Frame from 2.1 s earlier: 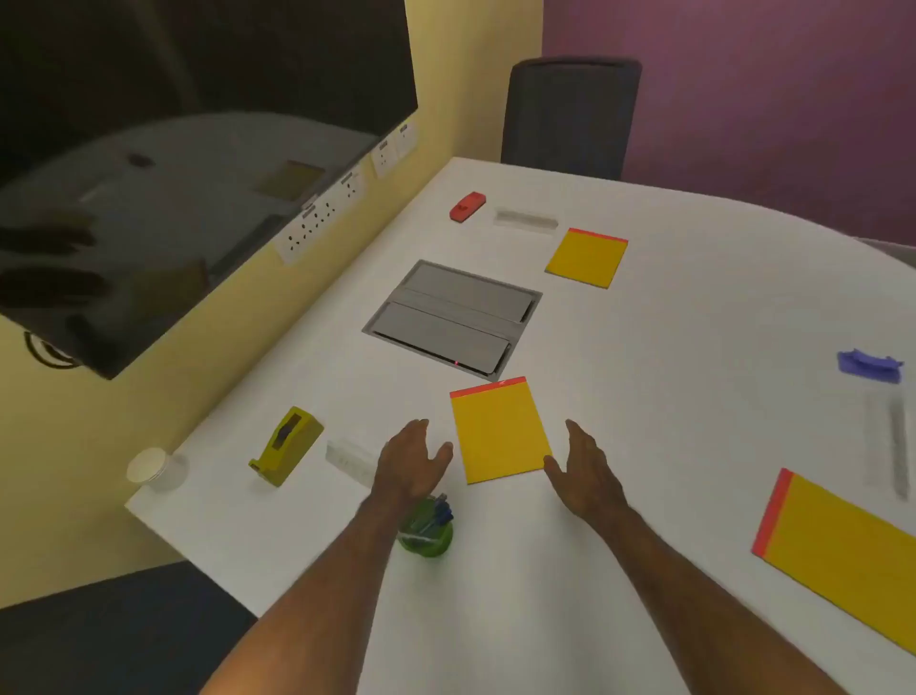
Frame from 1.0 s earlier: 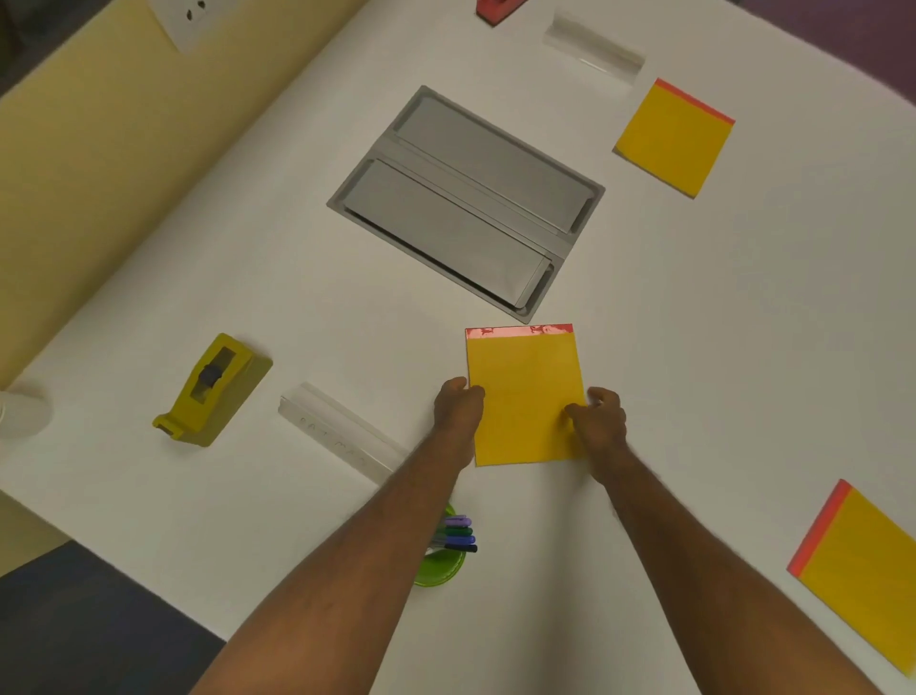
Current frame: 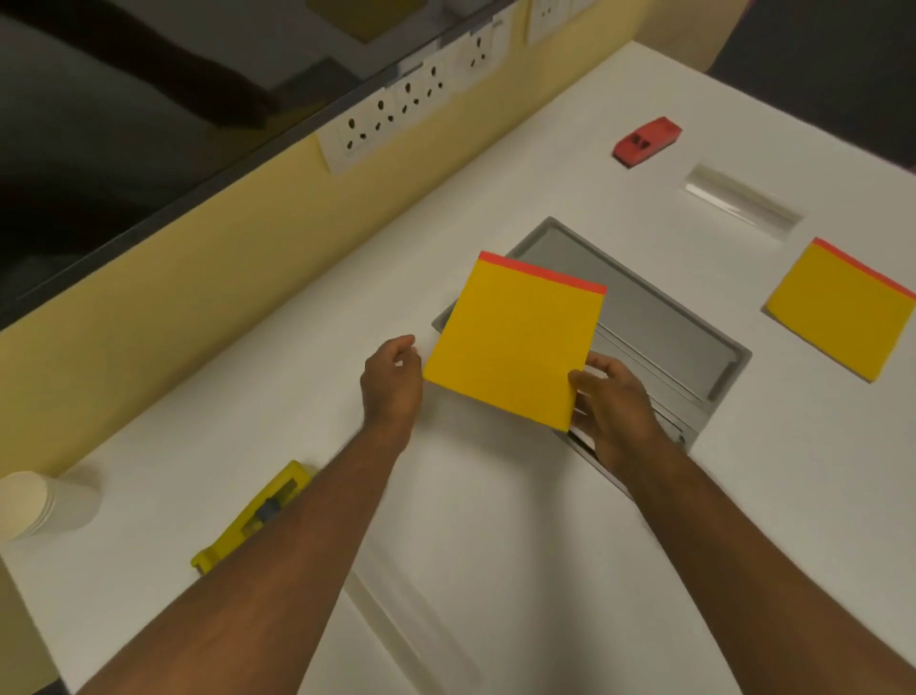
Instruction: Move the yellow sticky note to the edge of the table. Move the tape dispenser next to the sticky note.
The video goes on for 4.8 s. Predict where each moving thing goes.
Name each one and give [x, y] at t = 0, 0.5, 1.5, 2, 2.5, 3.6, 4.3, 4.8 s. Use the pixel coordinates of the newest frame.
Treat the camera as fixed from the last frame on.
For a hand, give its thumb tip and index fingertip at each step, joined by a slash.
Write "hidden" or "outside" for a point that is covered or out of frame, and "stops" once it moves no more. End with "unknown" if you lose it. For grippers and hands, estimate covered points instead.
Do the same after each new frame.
yellow sticky note pad with red strip: [517, 340] [470, 261] [427, 243] stops
yellow tape dispenser: [258, 516] [258, 516] [258, 516] [258, 516] [258, 516] [258, 516] [281, 505] [291, 496]
left hand: [411, 353]/[413, 338] [407, 356]/[377, 331] [410, 355]/[375, 333] [409, 354]/[376, 332] [410, 358]/[376, 334] outside [191, 576]/[185, 561] [226, 555]/[214, 546]
right hand: [573, 378]/[573, 357] [503, 293]/[509, 278] [458, 279]/[464, 264] [464, 277]/[459, 274] [535, 333]/[527, 316] outside [318, 520]/[329, 484] [308, 502]/[313, 461]

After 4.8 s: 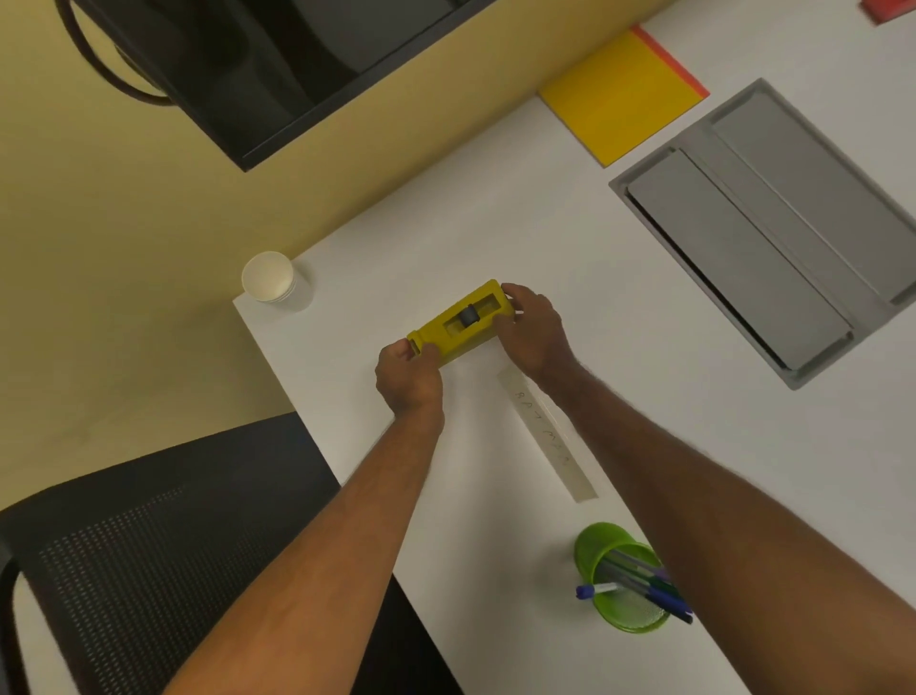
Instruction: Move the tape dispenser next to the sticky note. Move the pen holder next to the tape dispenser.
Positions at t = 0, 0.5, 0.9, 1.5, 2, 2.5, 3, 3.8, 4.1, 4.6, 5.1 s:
yellow tape dispenser: [462, 321] [542, 227] [546, 165] [539, 151] stops
green pen holder with pens: [624, 579] [624, 579] [624, 579] [624, 579] [624, 579] [624, 579] [624, 579] [627, 571] [666, 619] [642, 469] [557, 284]
left hand: [427, 348]/[413, 341] [506, 206]/[507, 191] [516, 127]/[514, 116] [511, 108]/[510, 99] [512, 154]/[502, 145] [556, 339]/[558, 323] [555, 565]/[565, 544] [618, 611]/[599, 563] [671, 665]/[684, 620] [647, 502]/[636, 447] [570, 327]/[535, 273]
right hand: [504, 317]/[503, 287] [573, 255]/[595, 208] [558, 188]/[589, 164] [542, 170]/[579, 153] [586, 207]/[624, 184] [718, 426]/[753, 407] [696, 636]/[721, 589] [615, 644]/[648, 582] [626, 650]/[675, 578] [599, 486]/[641, 414] [527, 315]/[559, 266]

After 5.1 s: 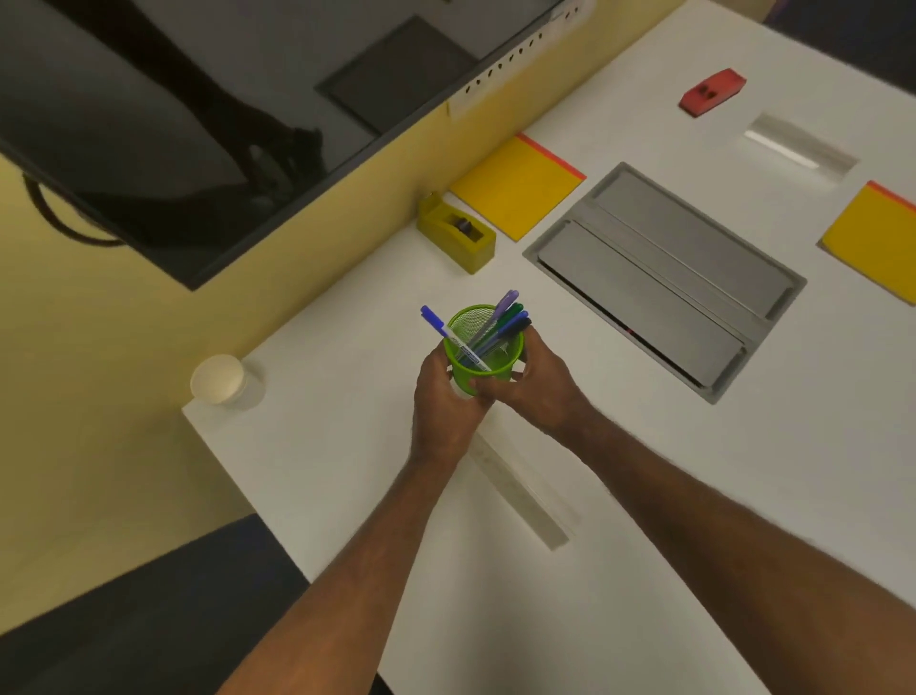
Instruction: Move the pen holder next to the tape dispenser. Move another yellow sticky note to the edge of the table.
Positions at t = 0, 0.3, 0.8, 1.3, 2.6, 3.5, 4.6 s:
green pen holder with pens: [484, 345] [436, 312] [408, 256] [406, 262] stops
left hand: [505, 381]/[467, 338] [459, 336]/[426, 303] [425, 280]/[400, 248] [429, 285]/[389, 260] outside outside outside
right hand: [464, 376]/[485, 330] [425, 327]/[444, 293] [404, 271]/[419, 236] [413, 282]/[427, 249] outside outside outside

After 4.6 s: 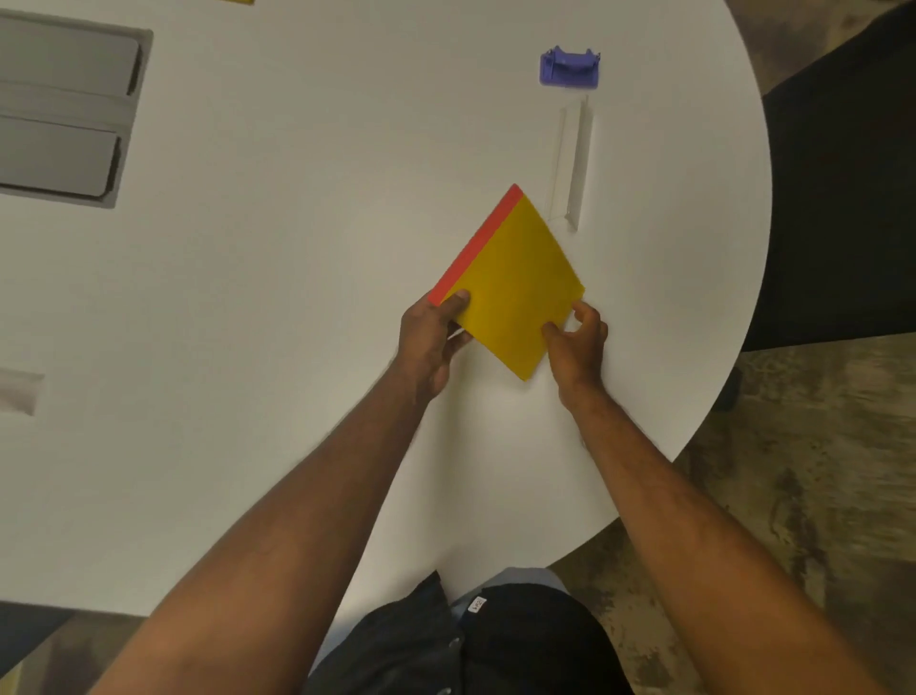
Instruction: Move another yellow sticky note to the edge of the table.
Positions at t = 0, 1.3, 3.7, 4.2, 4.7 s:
yellow sticky note pad with red strip: [510, 281] outside outside outside outside
left hand: [467, 295]/[462, 284] outside unknown
right hand: [546, 328]/[571, 307] outside outside outside outside

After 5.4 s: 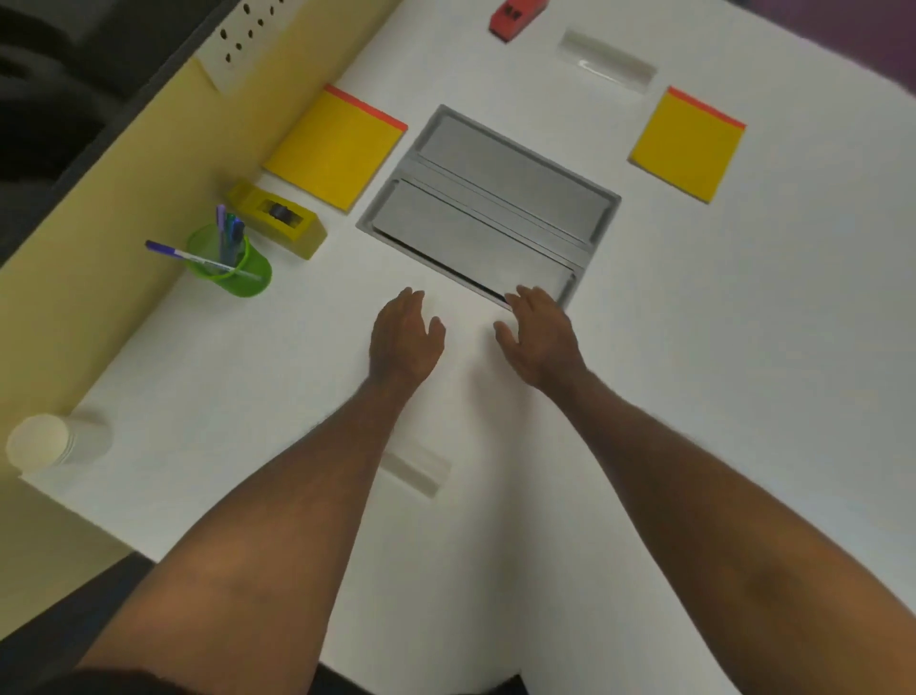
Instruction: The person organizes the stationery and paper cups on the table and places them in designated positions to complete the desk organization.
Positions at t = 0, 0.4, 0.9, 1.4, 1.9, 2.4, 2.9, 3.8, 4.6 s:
left hand: [434, 319]/[416, 293] [515, 494]/[498, 446] outside outside outside outside outside outside outside
right hand: [503, 331]/[515, 307] [591, 535]/[608, 492] outside outside outside outside outside outside outside

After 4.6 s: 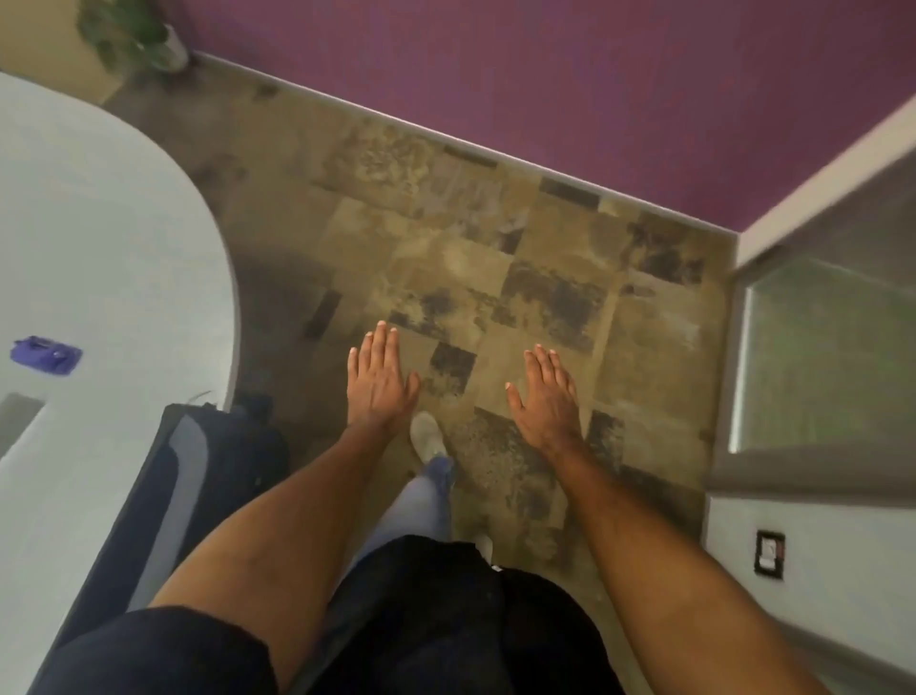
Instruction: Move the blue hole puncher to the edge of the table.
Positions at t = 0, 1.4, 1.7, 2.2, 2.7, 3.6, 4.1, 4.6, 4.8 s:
blue hole puncher: [46, 355] [46, 355] [46, 355] [46, 355] [44, 358] [18, 250] [8, 127] outside outside
left hand: [411, 375]/[388, 334] [102, 219]/[57, 238] [63, 276]/[25, 308] [26, 342]/[40, 378] [41, 353]/[47, 363] outside outside outside outside
right hand: [512, 385]/[532, 353] [141, 137]/[117, 127] [59, 188]/[29, 185] outside [6, 337]/outside outside outside outside outside

